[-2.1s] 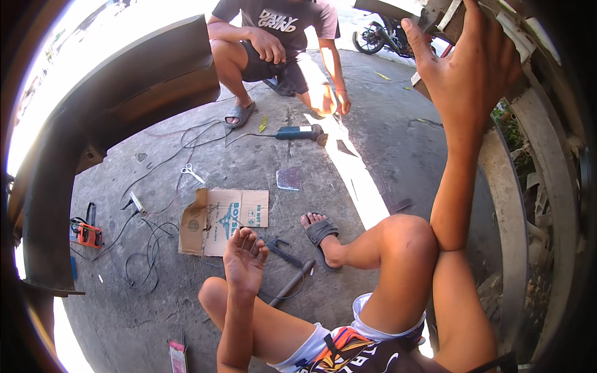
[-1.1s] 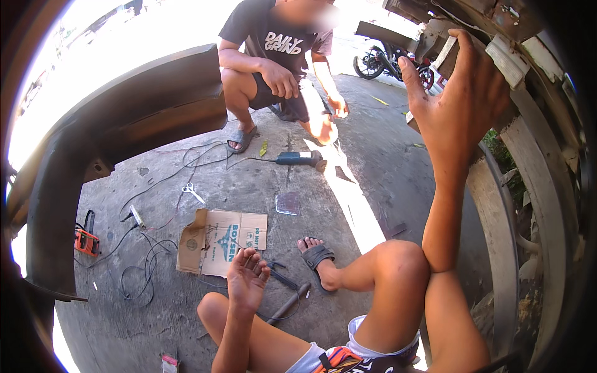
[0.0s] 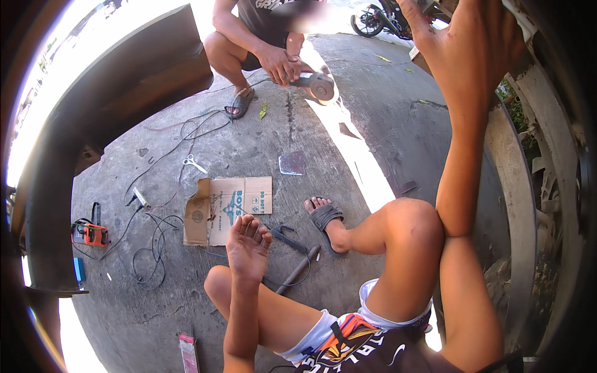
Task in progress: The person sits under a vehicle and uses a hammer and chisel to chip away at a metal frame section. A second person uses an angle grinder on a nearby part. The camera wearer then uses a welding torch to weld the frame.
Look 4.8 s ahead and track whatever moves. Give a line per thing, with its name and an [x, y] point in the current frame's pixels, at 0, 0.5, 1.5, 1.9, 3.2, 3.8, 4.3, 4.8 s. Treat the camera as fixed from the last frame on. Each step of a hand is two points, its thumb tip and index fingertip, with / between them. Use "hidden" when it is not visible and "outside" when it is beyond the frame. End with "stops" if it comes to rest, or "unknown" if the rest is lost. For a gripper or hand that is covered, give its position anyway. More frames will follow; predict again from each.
right hand: [426, 4]/outside [427, 7]/outside [411, 3]/outside [415, 7]/outside [411, 5]/outside [408, 3]/outside [407, 4]/outside [413, 5]/outside

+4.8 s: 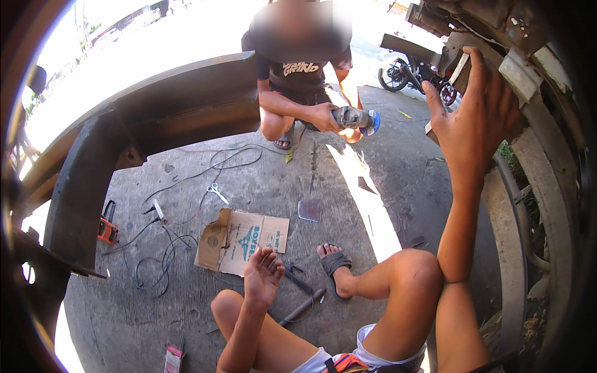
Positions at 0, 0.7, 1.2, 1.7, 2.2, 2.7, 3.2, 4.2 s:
left hand: [256, 249]/[267, 252] [256, 249]/[266, 252] [255, 249]/[266, 252] [256, 249]/[266, 252] [255, 249]/[266, 252] [257, 250]/[267, 253] [274, 252]/[284, 256] [212, 294]/[224, 291]
right hand: [434, 81]/[468, 47] [436, 84]/[468, 48] [437, 86]/[467, 49] [437, 83]/[468, 48] [446, 86]/[474, 50] [440, 82]/[471, 46] [433, 80]/[467, 46] [436, 88]/[464, 45]

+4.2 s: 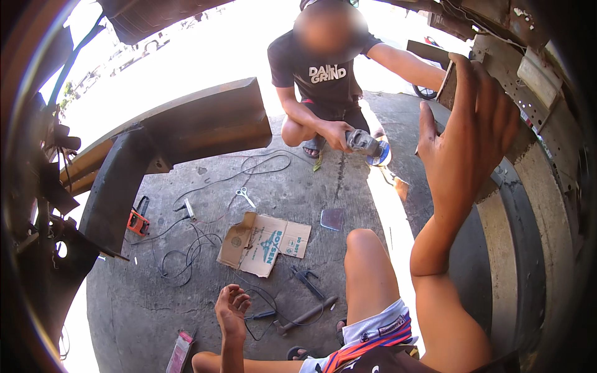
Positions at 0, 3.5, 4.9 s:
dark-handled screwdriver (chisel): [254, 317] [254, 317] [177, 310]
left hand: [223, 288]/[235, 287] [253, 307]/[249, 302] [191, 303]/[182, 300]
right hand: [435, 106]/[457, 54] [410, 100]/[455, 52] [309, 311]/[311, 306]

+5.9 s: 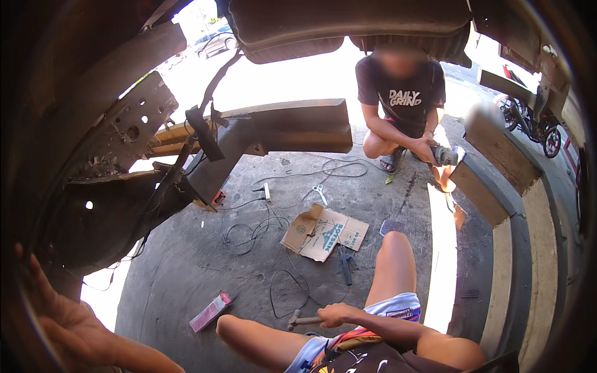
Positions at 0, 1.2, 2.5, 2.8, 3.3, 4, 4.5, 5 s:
ball-peen hammer: [309, 321] [348, 187] [251, 70] [279, 72] [293, 81] [256, 86] [296, 102] [321, 129]
dark-handled screwdriver (chisel): hidden [187, 34] [182, 9] [179, 5] [188, 15] [188, 10] [187, 26] [185, 21]
right hand: [323, 327]/[325, 319] [350, 227]/[334, 193] [264, 94]/[255, 110] [289, 97]/[269, 115] [297, 109]/[274, 123] [261, 112]/[251, 119] [298, 133]/[273, 141] [315, 152]/[287, 143]

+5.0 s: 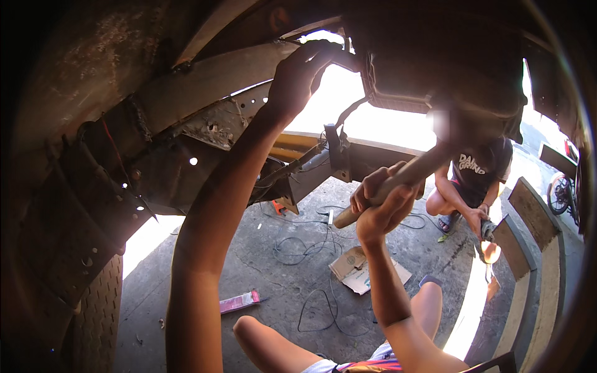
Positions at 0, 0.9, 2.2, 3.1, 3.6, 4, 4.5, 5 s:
ball-peen hammer: [422, 166] [419, 168] [415, 160] [414, 146] [408, 140] [415, 145] [389, 146] [407, 148]
left hand: [329, 60]/[337, 55] [332, 65]/[338, 59] [327, 69]/[333, 61] [328, 62]/[335, 53] [331, 73]/[337, 65] [331, 69]/[338, 61] [333, 76]/[340, 68] [330, 65]/[336, 60]
right hand: [409, 183]/[389, 172] [411, 184]/[387, 181] [402, 180]/[380, 182] [386, 148]/[367, 156] [399, 155]/[378, 169] [401, 162]/[381, 167] [375, 163]/[360, 168] [392, 165]/[375, 167]

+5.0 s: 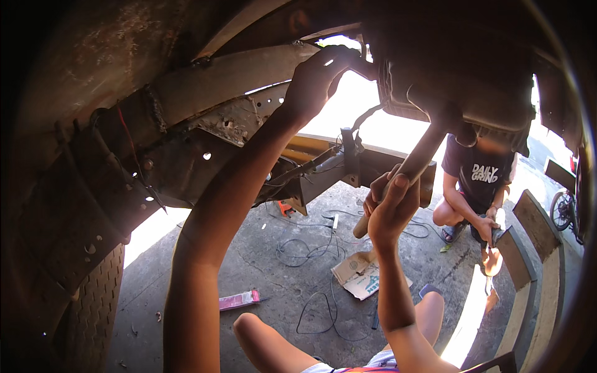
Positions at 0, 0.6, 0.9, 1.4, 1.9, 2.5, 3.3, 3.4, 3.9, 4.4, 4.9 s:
ball-peen hammer: [420, 156] [433, 158] [430, 156] [395, 132] [412, 152] [394, 133] [432, 154] [434, 156] [425, 161] [395, 157] [404, 166]
dark-handled screwdriver (chisel): [353, 62] [352, 62] [351, 60] [345, 62] [349, 64] [348, 62] [348, 66] [348, 66] [347, 71] stops
left hand: [347, 70]/[354, 66] [347, 68]/[353, 63] [345, 68]/[352, 63] [347, 67]/[360, 64] [350, 72]/[356, 67] [346, 69]/[354, 64] [349, 72]/[359, 69] [348, 69]/[361, 70] [345, 72]/[359, 77] [345, 70]/[356, 67] [344, 75]/[357, 76]
right hand: [405, 171]/[387, 173] [419, 175]/[400, 176] [416, 176]/[398, 176] [381, 145]/[373, 155] [398, 169]/[383, 174] [381, 144]/[371, 150] [417, 169]/[395, 174] [420, 171]/[398, 176] [407, 178]/[388, 183] [369, 161]/[357, 165] [389, 182]/[372, 184]

